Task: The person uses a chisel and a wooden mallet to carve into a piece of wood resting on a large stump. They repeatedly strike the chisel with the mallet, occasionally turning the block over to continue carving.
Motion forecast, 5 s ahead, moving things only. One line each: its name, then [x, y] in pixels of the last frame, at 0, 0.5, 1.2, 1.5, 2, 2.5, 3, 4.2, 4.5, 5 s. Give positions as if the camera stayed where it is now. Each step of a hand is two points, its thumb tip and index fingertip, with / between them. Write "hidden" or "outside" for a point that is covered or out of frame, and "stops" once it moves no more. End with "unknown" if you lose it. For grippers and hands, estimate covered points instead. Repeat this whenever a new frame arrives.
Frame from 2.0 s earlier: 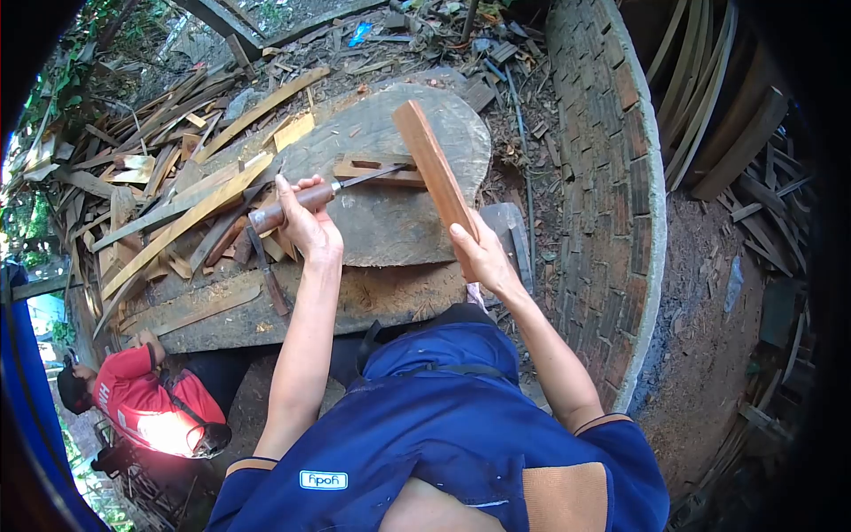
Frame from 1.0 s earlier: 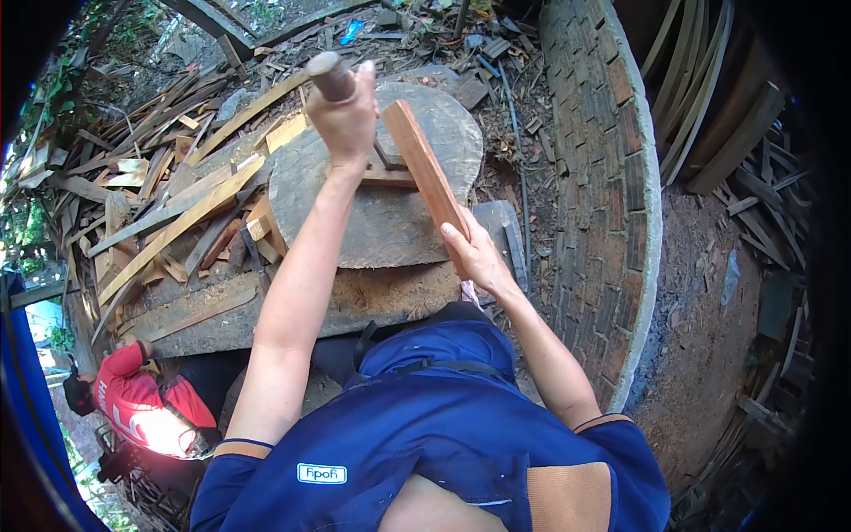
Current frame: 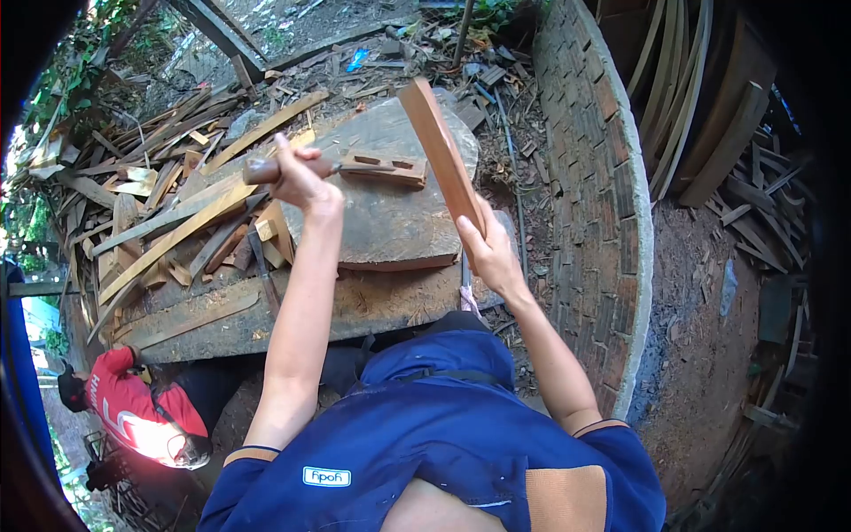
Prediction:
wood-handled chisel: [316, 169] [320, 191] [358, 175] [341, 203] [311, 203] [349, 194] [316, 125] [372, 114] [396, 173] [381, 182]
long wooden mallet stick: [443, 162] [459, 186] [463, 186] [477, 186] [482, 191] [484, 191] [458, 188] [460, 189] [478, 156] [367, 208]
wood block with two slots: [383, 169] [389, 171] [399, 168] [406, 176] [361, 162] [398, 178] [412, 165] stops
left hand: [277, 137]/[286, 151] [352, 181]/[369, 145] [386, 181]/[373, 192] [380, 204]/[378, 170] [340, 204]/[328, 184] [364, 208]/[364, 173] [337, 87]/[330, 99] [396, 80]/[388, 98] [429, 144]/[414, 155] [412, 153]/[399, 168]
right hand: [461, 220]/[468, 187] [470, 233]/[478, 218] [470, 237]/[478, 219] [477, 231]/[481, 223] [477, 232]/[482, 222] [481, 229]/[483, 224] [467, 238]/[472, 225] [466, 236]/[472, 222] [486, 210]/[490, 194] [474, 272]/[467, 205]

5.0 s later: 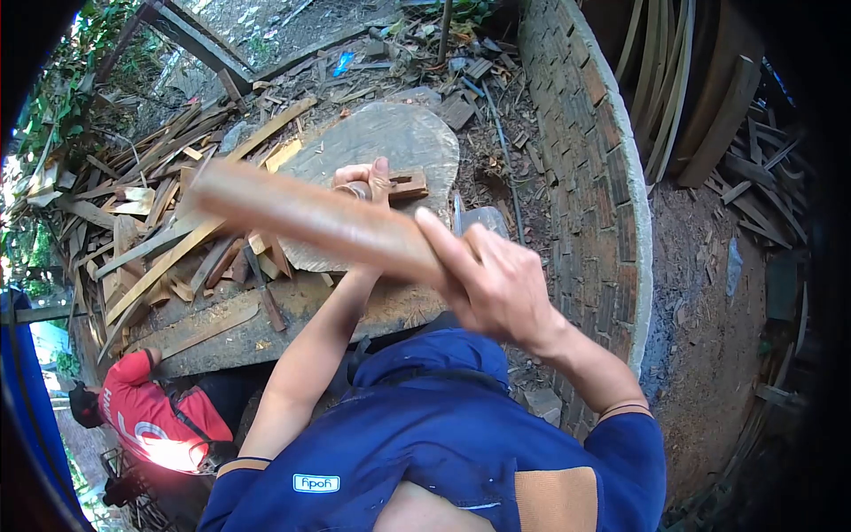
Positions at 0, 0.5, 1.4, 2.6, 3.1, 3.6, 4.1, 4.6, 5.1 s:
wood-handled chisel: [354, 193] [327, 193] [343, 134] [441, 143] [445, 147] [333, 147] [299, 133] [339, 119] [324, 126]
long wooden mallet stick: [332, 223] [427, 166] [445, 185] [463, 93] [478, 115] [419, 167] [429, 165] stops
left hand: [382, 161]/[372, 177] [345, 159]/[339, 171] [328, 90]/[328, 109] [466, 132]/[452, 131] [475, 134]/[459, 136] [313, 119]/[310, 124] [291, 95]/[282, 103] [343, 79]/[335, 91] [318, 87]/[301, 100]
right hand: [447, 278]/[429, 212] [460, 233]/[468, 192] [460, 232]/[468, 211] [512, 199]/[522, 137] [509, 218]/[524, 163] [444, 217]/[452, 185] stops

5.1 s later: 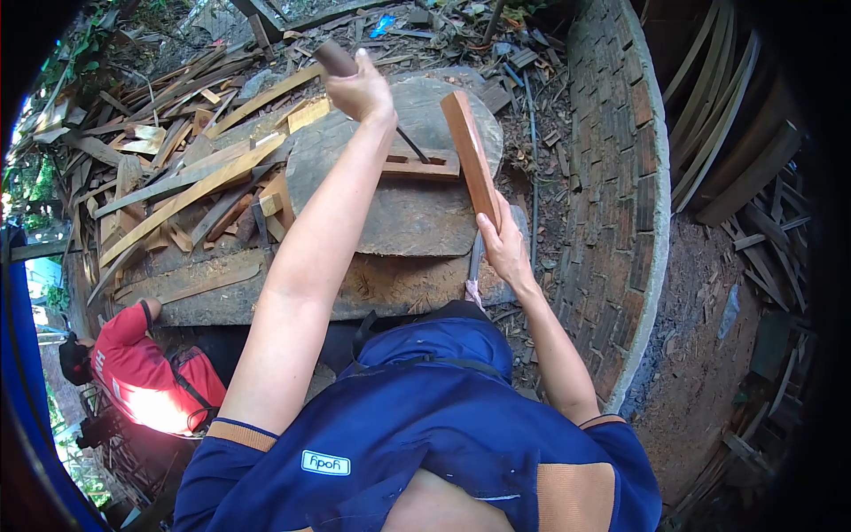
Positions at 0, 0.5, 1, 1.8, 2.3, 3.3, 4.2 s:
wood-handled chisel: [366, 96] [403, 70] [374, 86] [370, 126] [357, 131] [404, 130] [463, 171]
long wooden mallet stick: [471, 160] [504, 36] [418, 51] [457, 165] [472, 169] [498, 145] [670, 153]
left hand: [366, 51]/[344, 62] [437, 52]/[396, 56] [386, 60]/[352, 60] [362, 93]/[344, 87] [311, 76]/[312, 95] [445, 122]/[432, 127] [498, 187]/[493, 173]
right hand: [481, 216]/[495, 186] [522, 78]/[523, 23] [488, 116]/[490, 70] [482, 219]/[485, 195] [488, 216]/[491, 195] [512, 199]/[517, 176] [614, 251]/[618, 198]

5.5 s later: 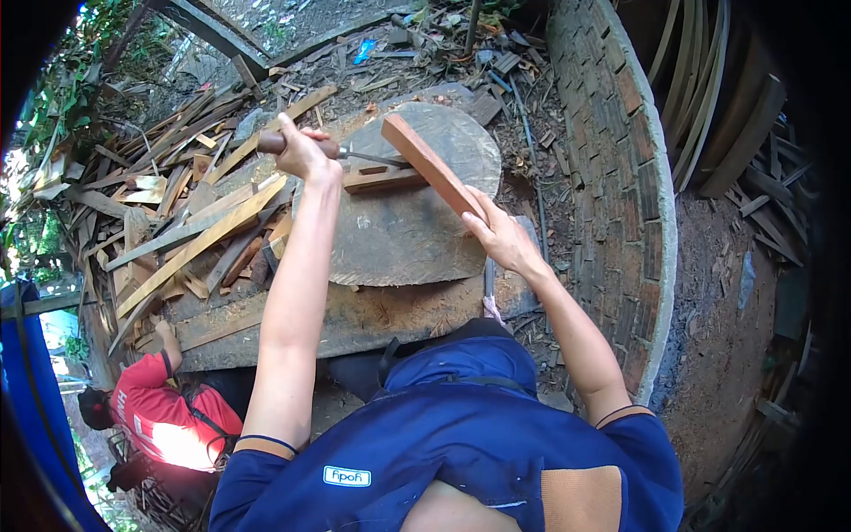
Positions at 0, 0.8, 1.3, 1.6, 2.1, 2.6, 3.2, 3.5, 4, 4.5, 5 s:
wood-handled chisel: [332, 150] [346, 134] [357, 113] [330, 124] [340, 135] [366, 103] [357, 115] [339, 135] [327, 174] [332, 136] [380, 103]
long wooden mallet stick: [433, 169] [434, 168] [434, 170] [435, 171] [432, 170] [451, 129] [386, 77] [438, 160] [447, 165] stops
left hand: [282, 113]/[290, 130] [299, 94]/[307, 99] [364, 106]/[358, 86] [307, 91]/[301, 99] [325, 91]/[323, 103] [384, 81]/[370, 84] [375, 86]/[356, 81] [329, 93]/[321, 100] [291, 150]/[298, 160] [295, 93]/[300, 111] [405, 62]/[392, 77]
right hand: [467, 217]/[470, 188] [467, 219]/[469, 187] [466, 219]/[470, 189] [465, 219]/[468, 189] [464, 219]/[469, 189] [481, 170]/[478, 147] [459, 132]/[450, 86] [468, 206]/[471, 178] [470, 209]/[472, 189] stops

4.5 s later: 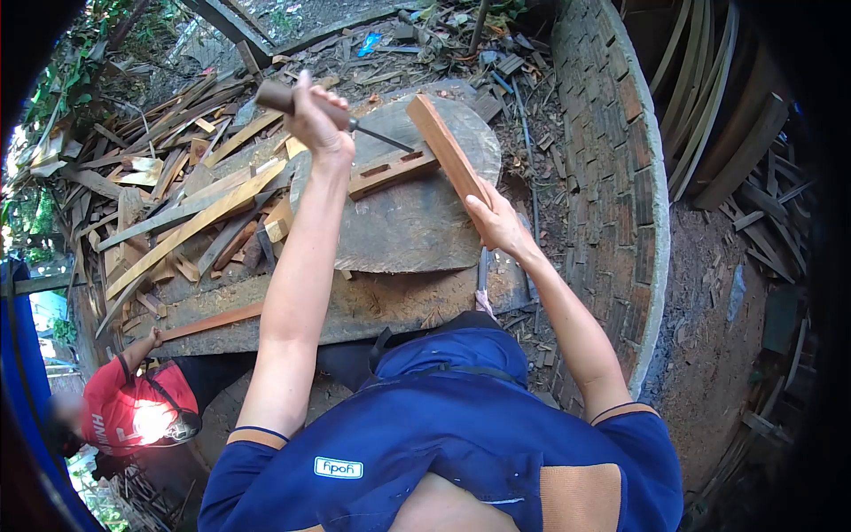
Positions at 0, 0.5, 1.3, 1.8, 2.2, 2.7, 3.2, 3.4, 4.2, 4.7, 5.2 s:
wood-handled chisel: [339, 118] [391, 87] [455, 67] [449, 72] [332, 144] [345, 144] [337, 132] [333, 143] [392, 144] [429, 135] [395, 132]
long wooden mallet stick: [449, 157] [450, 157] [504, 47] [503, 70] [425, 156] [425, 155] [426, 154] [426, 154] [432, 162] [443, 101] [422, 105]
left hand: [306, 73]/[310, 91] [419, 49]/[404, 64] [477, 61]/[469, 60] [475, 61]/[465, 62] [283, 112]/[289, 124] [321, 133]/[318, 111] [291, 92]/[301, 102] [282, 106]/[293, 119] [433, 131]/[425, 143] [460, 128]/[447, 119] [425, 122]/[416, 127]
right hand: [469, 198]/[472, 179] [470, 199]/[472, 180] [552, 122]/[551, 78] [532, 142]/[535, 99] [453, 202]/[457, 171] [454, 202]/[457, 175] [454, 201]/[457, 178] [452, 202]/[456, 179] [451, 204]/[458, 177] [503, 210]/[512, 144] [484, 202]/[502, 135]

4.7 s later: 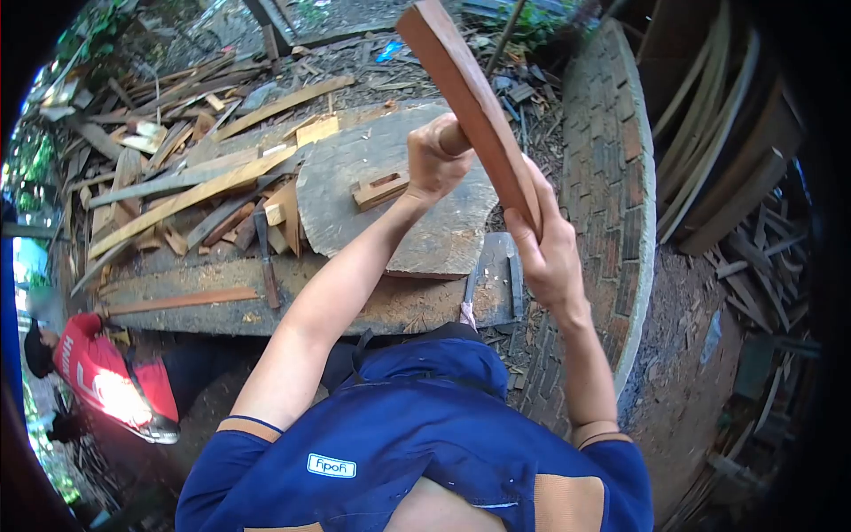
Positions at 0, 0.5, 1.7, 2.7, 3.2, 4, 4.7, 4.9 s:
wood-handled chisel: [451, 141] [420, 132] [381, 109] [407, 108] [419, 101] [429, 108] [347, 136] [344, 148]
long wooden mallet stick: [476, 109] [460, 109] [454, 157] [453, 158] [465, 151] [511, 51] [443, 161] [444, 162]
left hand: [480, 139]/[470, 129] [450, 128]/[440, 131] [370, 63]/[345, 68] [393, 52]/[403, 80] [450, 68]/[436, 71] [460, 90]/[451, 90] [326, 99]/[317, 109] [305, 111]/[311, 123]
right hand: [514, 216]/[530, 158] [500, 204]/[524, 148] [467, 203]/[475, 186] [467, 203]/[475, 187] [480, 184]/[478, 177] [516, 85]/[515, 41] [459, 203]/[459, 188] [458, 202]/[458, 188]

